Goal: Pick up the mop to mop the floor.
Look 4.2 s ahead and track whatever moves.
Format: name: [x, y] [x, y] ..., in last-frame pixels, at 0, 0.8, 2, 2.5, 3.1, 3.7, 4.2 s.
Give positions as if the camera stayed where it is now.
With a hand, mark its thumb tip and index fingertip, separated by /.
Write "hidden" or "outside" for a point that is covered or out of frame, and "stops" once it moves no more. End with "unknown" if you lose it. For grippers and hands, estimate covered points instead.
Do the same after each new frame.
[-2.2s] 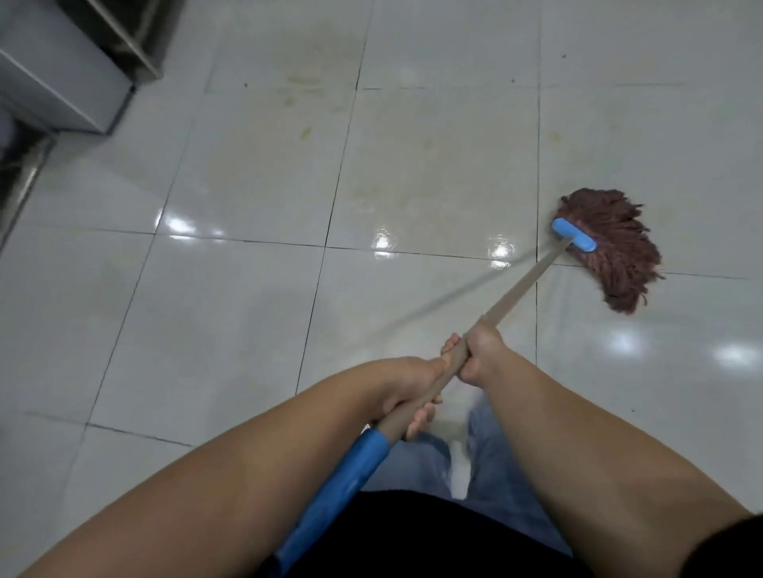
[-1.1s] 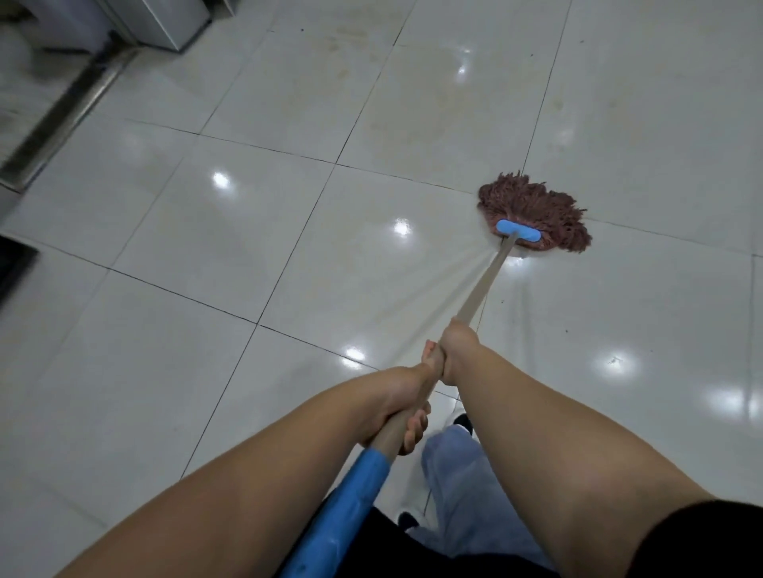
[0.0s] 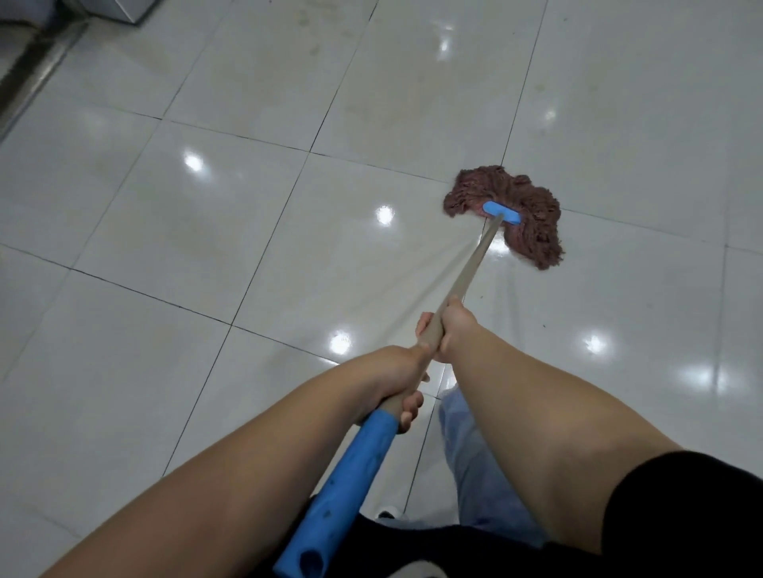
string mop with blue grip and maroon head: [459, 290] outside outside [597, 44] [550, 87] outside outside
left hand: [439, 333]/[431, 384] outside/[640, 2] outside [589, 71]/[605, 92] [560, 121]/[587, 145] outside outside
right hand: [444, 293]/[429, 312] [595, 28]/[592, 20] outside [567, 84]/[570, 85] [525, 128]/[521, 138] outside outside

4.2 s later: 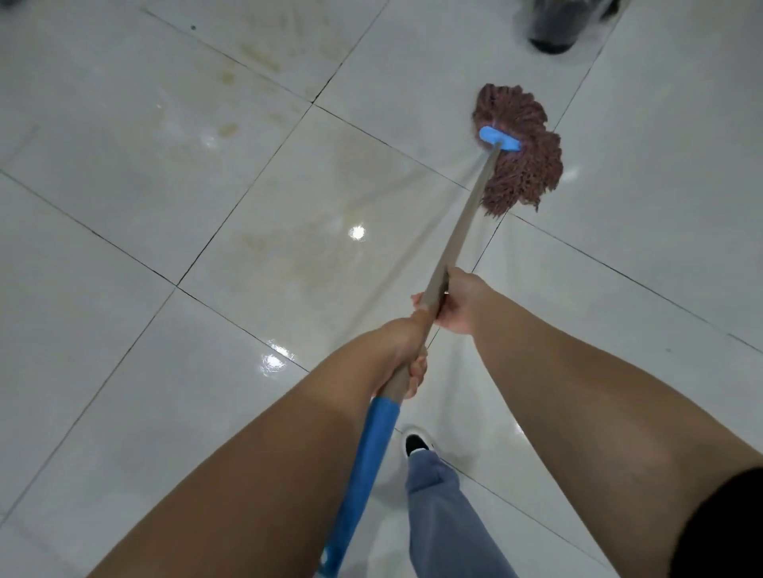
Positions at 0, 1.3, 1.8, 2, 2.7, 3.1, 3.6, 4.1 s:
string mop with blue grip and maroon head: [449, 259] [82, 438] [285, 234] [302, 223] outside outside [69, 458] [246, 205]
left hand: [435, 297]/[423, 349] outside [234, 284]/[214, 320] [260, 259]/[239, 291] outside outside outside [199, 254]/[184, 289]
right hand: [438, 271]/[428, 283] [140, 423]/[121, 440] [319, 230]/[308, 239] [331, 217]/[322, 223] [23, 544]/[26, 548] outside [124, 431]/[108, 450] [265, 207]/[266, 214]

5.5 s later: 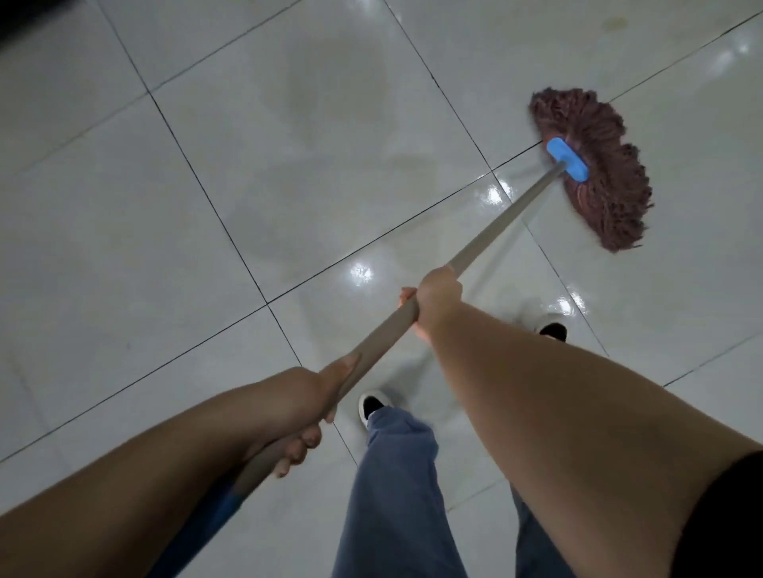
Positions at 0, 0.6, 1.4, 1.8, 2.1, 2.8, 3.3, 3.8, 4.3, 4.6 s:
string mop with blue grip and maroon head: [458, 265] outside outside outside outside outside [227, 32] outside outside outside
left hand: [363, 355]/[326, 417] outside outside outside outside outside [74, 57]/[21, 98] outside outside outside
right hand: [437, 268]/[423, 273] outside/[733, 2] outside outside outside outside/[439, 7] [255, 67]/[247, 84] outside outside outside

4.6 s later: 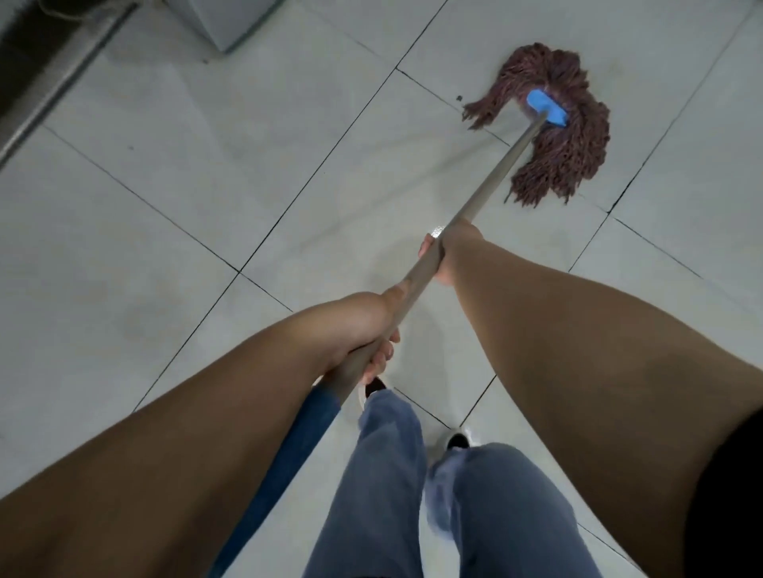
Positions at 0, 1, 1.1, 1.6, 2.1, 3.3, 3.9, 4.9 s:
string mop with blue grip and maroon head: [464, 218] [597, 23] [573, 40] [381, 230] [234, 393] [296, 165] outside [431, 86]
left hand: [413, 279]/[396, 335] [570, 52]/[571, 103] [548, 73]/[548, 121] [329, 304]/[326, 359] [147, 528]/outside [258, 249]/[244, 282] outside [398, 132]/[372, 175]
right hand: [448, 220]/[436, 232] [585, 43]/[565, 61] [558, 64]/[546, 68] [382, 238]/[370, 237] [243, 378]/[234, 394] [319, 183]/[312, 186] [2, 419]/[4, 422] [434, 102]/[418, 115]

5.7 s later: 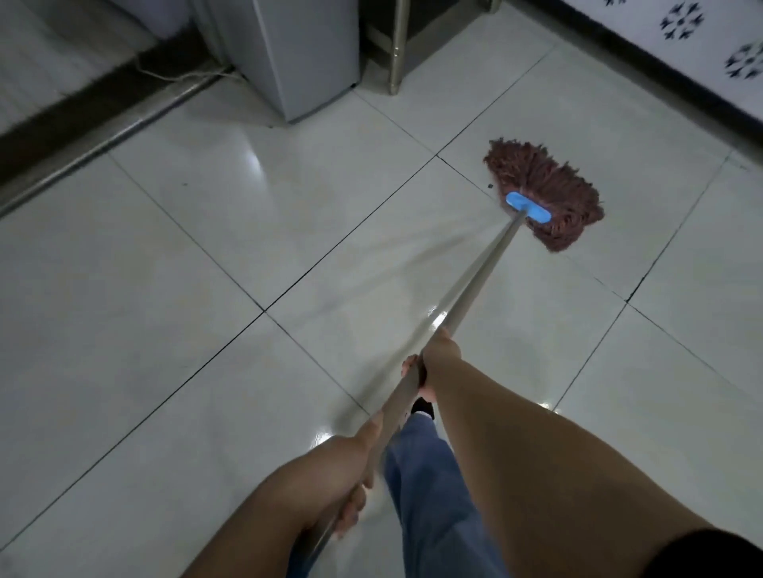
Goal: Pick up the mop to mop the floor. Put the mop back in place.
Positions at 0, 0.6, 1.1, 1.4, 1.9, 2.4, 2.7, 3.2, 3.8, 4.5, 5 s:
string mop with blue grip and maroon head: [451, 324] outside [581, 417] [673, 322] [596, 516] outside outside outside outside hidden hidden
left hand: [380, 409]/[365, 481] outside [565, 526]/outside [679, 386]/[677, 440] outside unknown
right hand: [428, 320]/[411, 338] outside [541, 390]/[528, 415] [634, 313]/[618, 323] [558, 479]/[551, 520] outside outside outside outside unknown

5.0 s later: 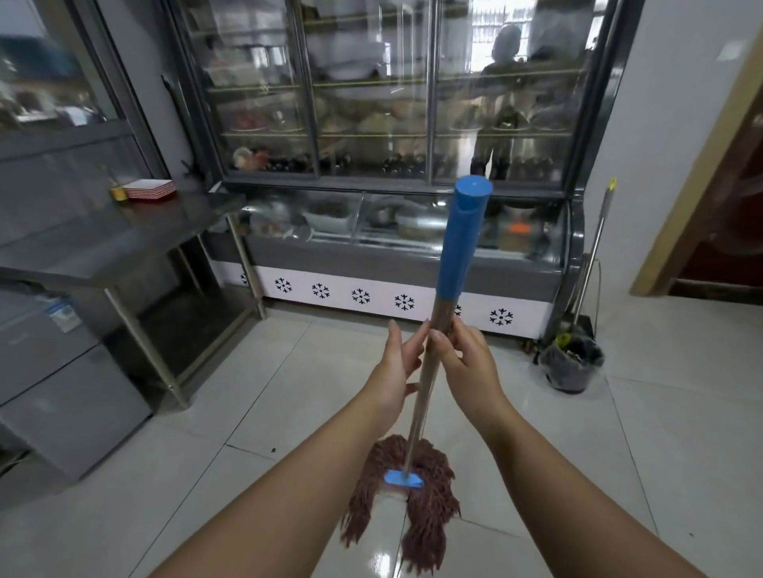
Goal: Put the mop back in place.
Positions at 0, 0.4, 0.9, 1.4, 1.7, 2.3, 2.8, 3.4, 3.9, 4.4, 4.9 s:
string mop with blue grip and maroon head: [429, 369] [438, 288] [470, 279] [550, 173] [745, 48] outside outside outside outside outside outside
left hand: [392, 323]/[434, 320] [426, 279]/[442, 282] [454, 304]/[461, 301] [545, 188]/[552, 198] [735, 55]/[749, 73] outside outside outside outside outside outside
right hand: [431, 331]/[420, 326] [437, 262]/[437, 276] [450, 276]/[452, 278] [557, 129]/[549, 144] outside outside outside outside outside outside outside

